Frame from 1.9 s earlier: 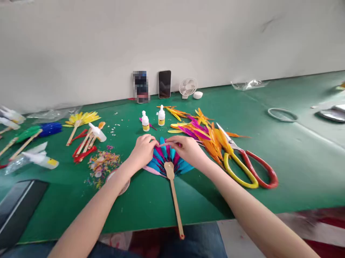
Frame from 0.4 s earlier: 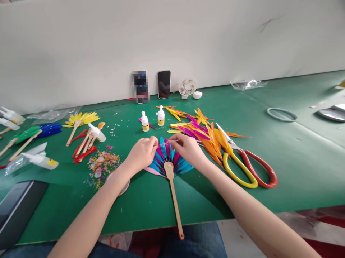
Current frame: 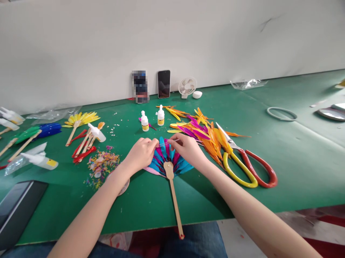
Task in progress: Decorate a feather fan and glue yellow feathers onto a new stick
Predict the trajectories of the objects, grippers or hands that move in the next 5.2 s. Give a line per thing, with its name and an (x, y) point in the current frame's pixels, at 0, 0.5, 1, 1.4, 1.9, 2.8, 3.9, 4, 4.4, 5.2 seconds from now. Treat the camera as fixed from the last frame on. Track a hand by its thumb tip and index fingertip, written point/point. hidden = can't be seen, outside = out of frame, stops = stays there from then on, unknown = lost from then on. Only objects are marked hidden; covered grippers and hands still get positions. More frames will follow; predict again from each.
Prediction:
pink tweezers: (169, 143) (169, 143) (169, 143) (168, 143) (168, 143) (174, 136) (174, 134) (173, 135) (170, 139) (144, 155)
left hand: (154, 147)/(157, 148) (153, 147)/(157, 148) (154, 146)/(157, 146) (153, 147)/(157, 147) (153, 147)/(156, 147) (154, 146)/(157, 144) (148, 138)/(150, 141) (147, 137)/(148, 139) (132, 144)/(132, 147) (126, 155)/(125, 159)
right hand: (169, 141)/(170, 145) (169, 141)/(170, 145) (169, 141)/(169, 145) (168, 141)/(169, 146) (168, 141)/(169, 145) (172, 136)/(173, 140) (175, 132)/(175, 136) (174, 132)/(176, 135) (172, 134)/(173, 137) (144, 154)/(142, 156)

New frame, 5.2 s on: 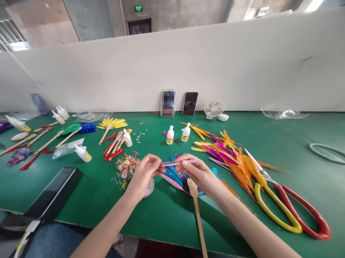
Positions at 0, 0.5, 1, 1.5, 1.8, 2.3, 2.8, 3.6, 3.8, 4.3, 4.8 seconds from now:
pink tweezers: (180, 163) (179, 164) (192, 161) (189, 165) (188, 166) (187, 167) (190, 165) (192, 164) (191, 165) (192, 165) (188, 168)
left hand: (164, 159)/(159, 163) (160, 163)/(160, 166) (162, 157)/(159, 163) (170, 162)/(165, 170) (172, 164)/(166, 172) (172, 166)/(166, 173) (172, 165)/(169, 174) (170, 164)/(163, 171) (169, 163)/(163, 171) (164, 165)/(158, 171) (167, 167)/(163, 174)
right hand: (182, 161)/(177, 163) (182, 161)/(176, 165) (189, 157)/(185, 157) (182, 164)/(175, 168) (181, 164)/(175, 172) (182, 166)/(176, 174) (184, 163)/(178, 168) (187, 161)/(180, 167) (185, 163)/(178, 168) (186, 162)/(179, 167) (181, 167)/(175, 169)

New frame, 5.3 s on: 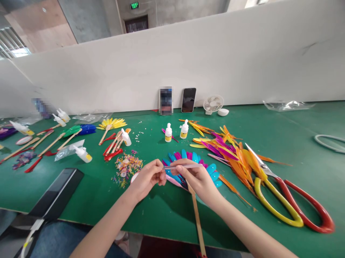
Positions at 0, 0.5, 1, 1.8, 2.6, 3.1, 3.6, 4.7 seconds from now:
pink tweezers: (182, 166) (184, 165) (187, 162) (165, 156) (160, 163) (164, 164) (164, 166) (163, 167)
left hand: (163, 168)/(160, 172) (164, 167)/(161, 172) (167, 170)/(163, 174) (163, 195)/(152, 203) (147, 162)/(149, 165) (145, 160)/(144, 166) (148, 161)/(140, 175) (139, 155)/(137, 162)
right hand: (176, 165)/(169, 171) (177, 164)/(172, 171) (180, 161)/(174, 169) (161, 155)/(159, 162) (154, 164)/(151, 164) (157, 165)/(153, 164) stops

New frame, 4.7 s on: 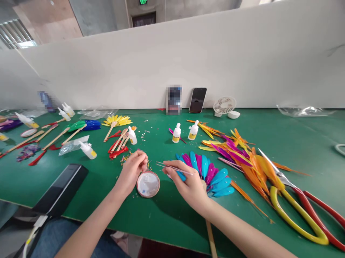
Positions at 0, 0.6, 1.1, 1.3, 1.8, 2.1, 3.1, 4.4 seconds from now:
pink tweezers: (175, 168) (174, 168) (174, 170) (174, 172) (175, 171) (177, 164) (170, 159) (172, 160)
left hand: (149, 154)/(146, 161) (159, 162)/(156, 169) (159, 163)/(155, 170) (159, 164)/(155, 171) (159, 164)/(155, 170) (154, 159)/(154, 164) (149, 158)/(150, 159) (157, 158)/(155, 162)

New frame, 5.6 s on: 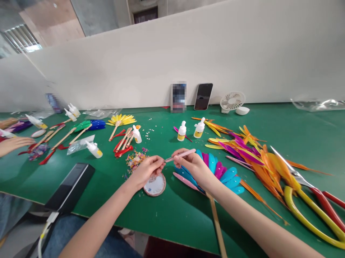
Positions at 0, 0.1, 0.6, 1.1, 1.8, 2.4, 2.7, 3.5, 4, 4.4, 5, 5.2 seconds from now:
pink tweezers: (180, 156) (180, 156) (185, 153) (179, 160) (179, 161) (180, 162) (180, 161) (176, 154) (175, 155) (175, 154) (186, 146) (203, 137)
left hand: (168, 160)/(163, 166) (167, 160)/(163, 165) (165, 160)/(162, 164) (166, 160)/(162, 165) (166, 161)/(162, 166) (166, 161)/(161, 167) (166, 161)/(163, 166) (156, 153)/(157, 156) (157, 153)/(157, 157) (157, 154)/(158, 157) (157, 153)/(155, 158) (156, 151)/(151, 159)
right hand: (173, 156)/(173, 159) (174, 156)/(173, 159) (177, 152)/(176, 155) (171, 161)/(167, 164) (172, 162)/(168, 165) (173, 162)/(168, 165) (173, 161)/(169, 164) (171, 155)/(170, 161) (170, 157)/(168, 162) (171, 156)/(169, 160) (180, 146)/(178, 152) (194, 137)/(190, 140)

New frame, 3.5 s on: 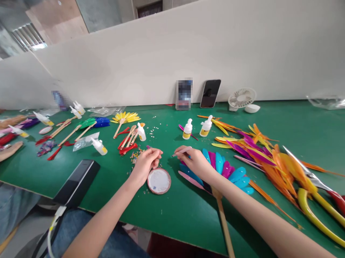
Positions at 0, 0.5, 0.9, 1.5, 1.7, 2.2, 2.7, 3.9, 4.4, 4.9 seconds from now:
pink tweezers: (182, 151) (180, 153) (180, 152) (193, 143) (211, 135) (250, 131) (221, 148) (217, 147) stops
left hand: (162, 150)/(163, 153) (163, 151)/(163, 154) (163, 151)/(163, 154) (162, 150)/(160, 155) (161, 148)/(157, 156) (161, 148)/(161, 149) (195, 149)/(197, 153) (196, 154)/(199, 155) stops
right hand: (177, 153)/(176, 158) (175, 154)/(174, 159) (176, 153)/(174, 158) (187, 144)/(184, 149) (202, 134)/(198, 138) (235, 131)/(230, 138) (212, 148)/(214, 155) (210, 146)/(213, 155) stops

